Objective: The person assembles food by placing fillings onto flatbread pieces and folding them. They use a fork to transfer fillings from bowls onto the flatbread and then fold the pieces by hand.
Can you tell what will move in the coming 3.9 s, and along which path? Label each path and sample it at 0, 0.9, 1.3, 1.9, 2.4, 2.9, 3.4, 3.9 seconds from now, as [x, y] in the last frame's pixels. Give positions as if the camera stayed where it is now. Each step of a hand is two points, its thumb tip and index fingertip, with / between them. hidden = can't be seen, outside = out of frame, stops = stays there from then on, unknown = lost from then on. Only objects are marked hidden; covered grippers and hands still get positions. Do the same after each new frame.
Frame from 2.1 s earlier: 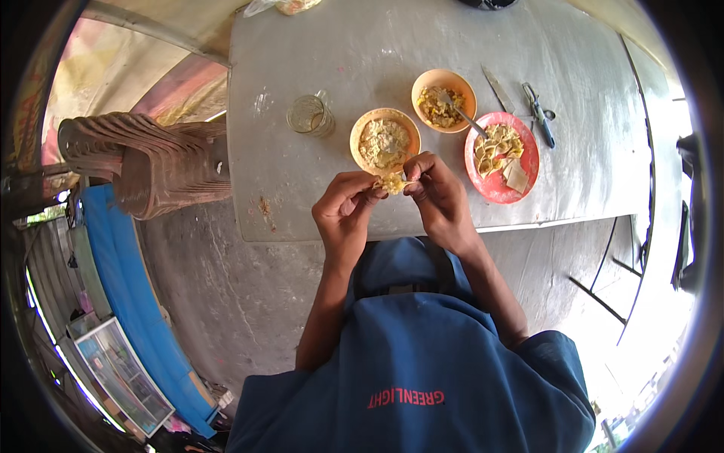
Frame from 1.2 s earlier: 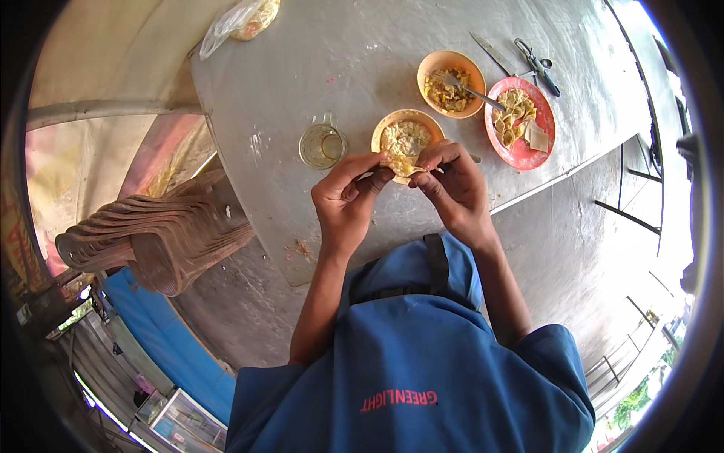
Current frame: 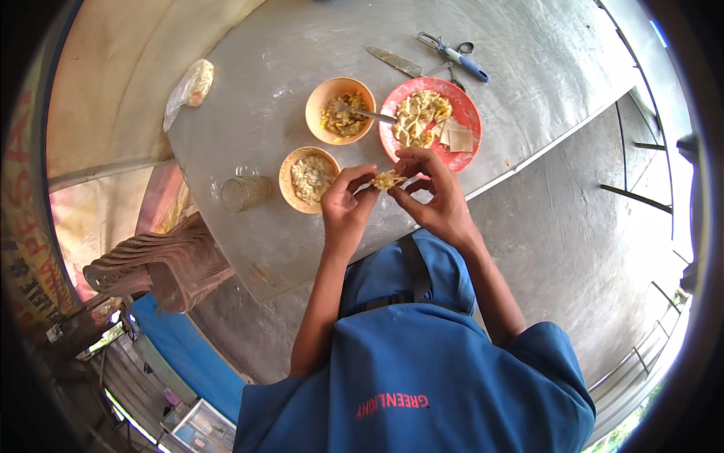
folded filled dumpling: [386, 180] [425, 118] [404, 94] stops
square dough wrapper: [457, 137] [457, 137] [457, 137] [457, 137] [457, 137] [447, 134] [454, 131] [426, 208]
left hand: [376, 189]/[373, 167] [429, 146]/[415, 126] [407, 173]/[396, 163] [404, 194]/[393, 183] [407, 188]/[398, 177] [392, 214]/[385, 203] [343, 250]/[338, 236] [407, 209]/[420, 196]
right hand: [395, 194]/[400, 154] [442, 129]/[430, 106] [410, 98]/[389, 85] [410, 97]/[389, 75] [464, 149]/[449, 120] [453, 148]/[450, 116] [452, 136]/[459, 127] [413, 218]/[414, 205]

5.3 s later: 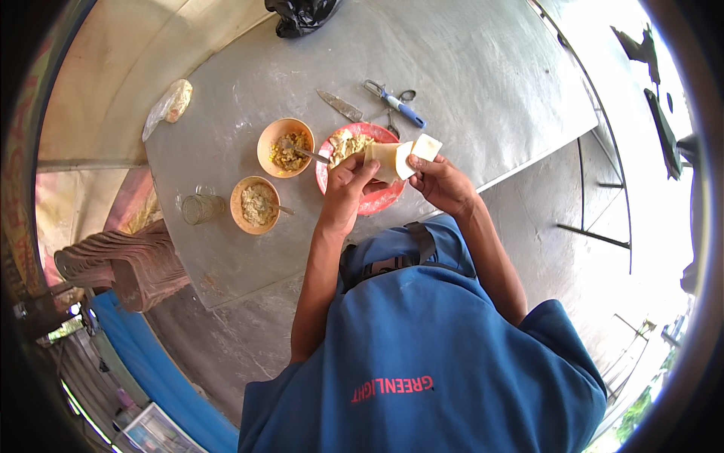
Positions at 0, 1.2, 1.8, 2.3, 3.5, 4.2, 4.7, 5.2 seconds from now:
square dough wrapper: [423, 149] [412, 141] [390, 158] [378, 170] [370, 178] [266, 214] [235, 233] [237, 236]
square dough wrapper: [384, 161] [383, 185] hidden hidden hidden [376, 174] stops
left hand: [373, 163]/[381, 151] [385, 193]/[371, 172] [373, 170]/[373, 161] [354, 168]/[354, 161] [363, 178]/[363, 170] [277, 214]/[277, 211] [248, 231]/[252, 222] [250, 233]/[256, 226]
right hand: [413, 159]/[406, 152] [402, 151]/[402, 149] [390, 160]/[388, 170] [393, 165]/[393, 179] [382, 176]/[383, 188] [286, 209]/[287, 205] [262, 227]/[259, 221] [259, 234]/[260, 230]

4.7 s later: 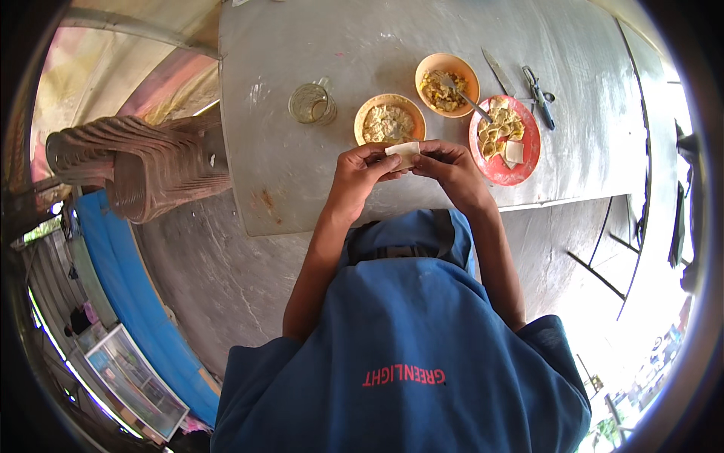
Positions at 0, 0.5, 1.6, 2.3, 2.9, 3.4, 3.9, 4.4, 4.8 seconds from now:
square dough wrapper: [403, 155] [394, 161] [395, 161] [403, 159] [402, 165] [404, 165] [401, 166] [395, 149] [394, 141]
left hand: [396, 157]/[399, 148] [388, 160]/[393, 153] [390, 171]/[394, 155] [396, 169]/[403, 164] [394, 165]/[396, 160] [395, 165]/[398, 163] [394, 162]/[397, 154] [382, 143]/[387, 137] [385, 145]/[387, 133]
right hand: [417, 159]/[409, 150] [403, 165]/[398, 160] [407, 163]/[402, 151] [406, 162]/[404, 147] [407, 169]/[407, 157] [412, 169]/[408, 170] [412, 163]/[404, 160] [404, 144]/[395, 137] [399, 144]/[395, 135]

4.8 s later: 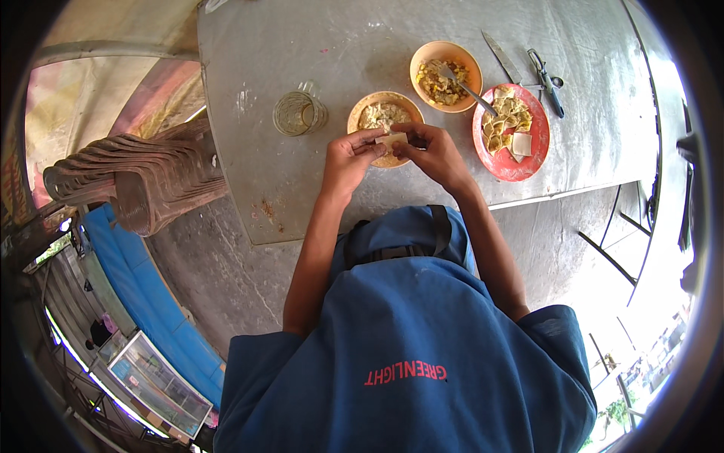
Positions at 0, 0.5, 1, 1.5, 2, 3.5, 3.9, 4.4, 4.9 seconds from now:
square dough wrapper: [391, 142] [391, 135] [387, 129] [386, 131] [393, 123] [385, 130] [385, 136] [390, 128] [391, 125]
left hand: [382, 147]/[383, 133] [379, 134]/[380, 126] [376, 131]/[376, 119] [377, 134]/[379, 126] [380, 131]/[383, 122] [375, 131]/[377, 120] [376, 135]/[380, 129] [376, 130]/[379, 123] [384, 129]/[384, 119]
right hand: [397, 146]/[393, 135] [398, 130]/[389, 128] [397, 122]/[391, 116] [391, 130]/[390, 129] [396, 122]/[389, 121] [387, 134]/[387, 123] [391, 139]/[388, 130] [401, 123]/[400, 119] [398, 125]/[399, 121]

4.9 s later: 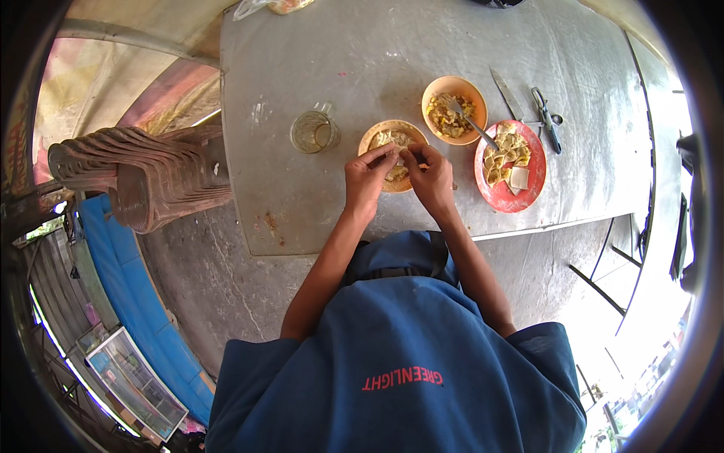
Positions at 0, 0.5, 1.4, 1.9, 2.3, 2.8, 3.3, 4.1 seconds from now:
square dough wrapper: [399, 152] [393, 165] [398, 156] [393, 167] [404, 164] [402, 157] [399, 168] hidden
left hand: [392, 156]/[392, 146] [389, 165]/[388, 160] [397, 161]/[395, 144] [389, 166]/[392, 159] [394, 163]/[397, 156] [394, 164]/[397, 154] [393, 170]/[395, 166] [375, 162]/[375, 154]
right hand: [406, 153]/[407, 149] [399, 167]/[399, 161] [404, 157]/[405, 148] [401, 167]/[401, 160] [412, 160]/[403, 161] [403, 162]/[403, 153] [402, 171]/[401, 170] [404, 176]/[402, 166]

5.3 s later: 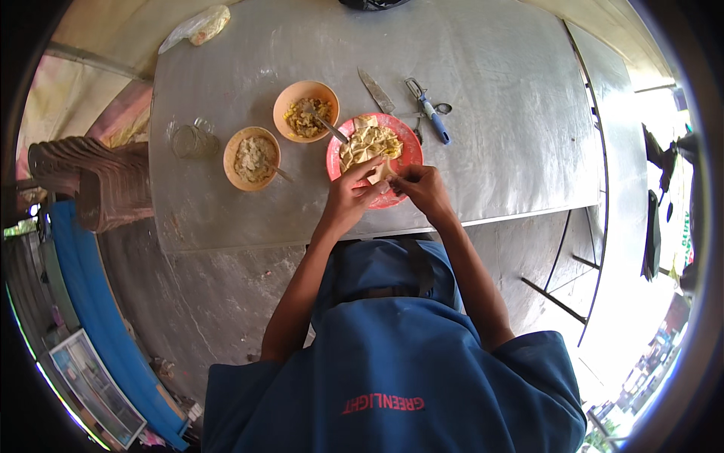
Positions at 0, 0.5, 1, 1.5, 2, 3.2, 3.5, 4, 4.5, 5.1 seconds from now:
square dough wrapper: [384, 173] [383, 170] [397, 170] [394, 191] [331, 187] [245, 168] [249, 168] [250, 176] [253, 177] [245, 179]
metal spoon: [277, 171] [277, 171] [277, 171] [277, 171] [277, 171] [276, 171] [283, 151] [287, 163] [287, 171] [292, 185]
left hand: [380, 180]/[378, 159] [372, 171]/[371, 163] [403, 166]/[399, 158] [389, 184]/[389, 182] [322, 194]/[325, 188] [233, 167]/[236, 161] [237, 168]/[240, 162] [238, 173]/[245, 168] [242, 175]/[248, 170] [234, 177]/[239, 172]
right hand: [390, 176]/[394, 182] [399, 171]/[401, 172] [416, 167]/[420, 163] [401, 182]/[403, 177] [333, 188]/[337, 187] [284, 174]/[290, 175] [292, 165]/[296, 166] [299, 186]/[296, 184] [299, 190]/[297, 186] [324, 147]/[327, 136]

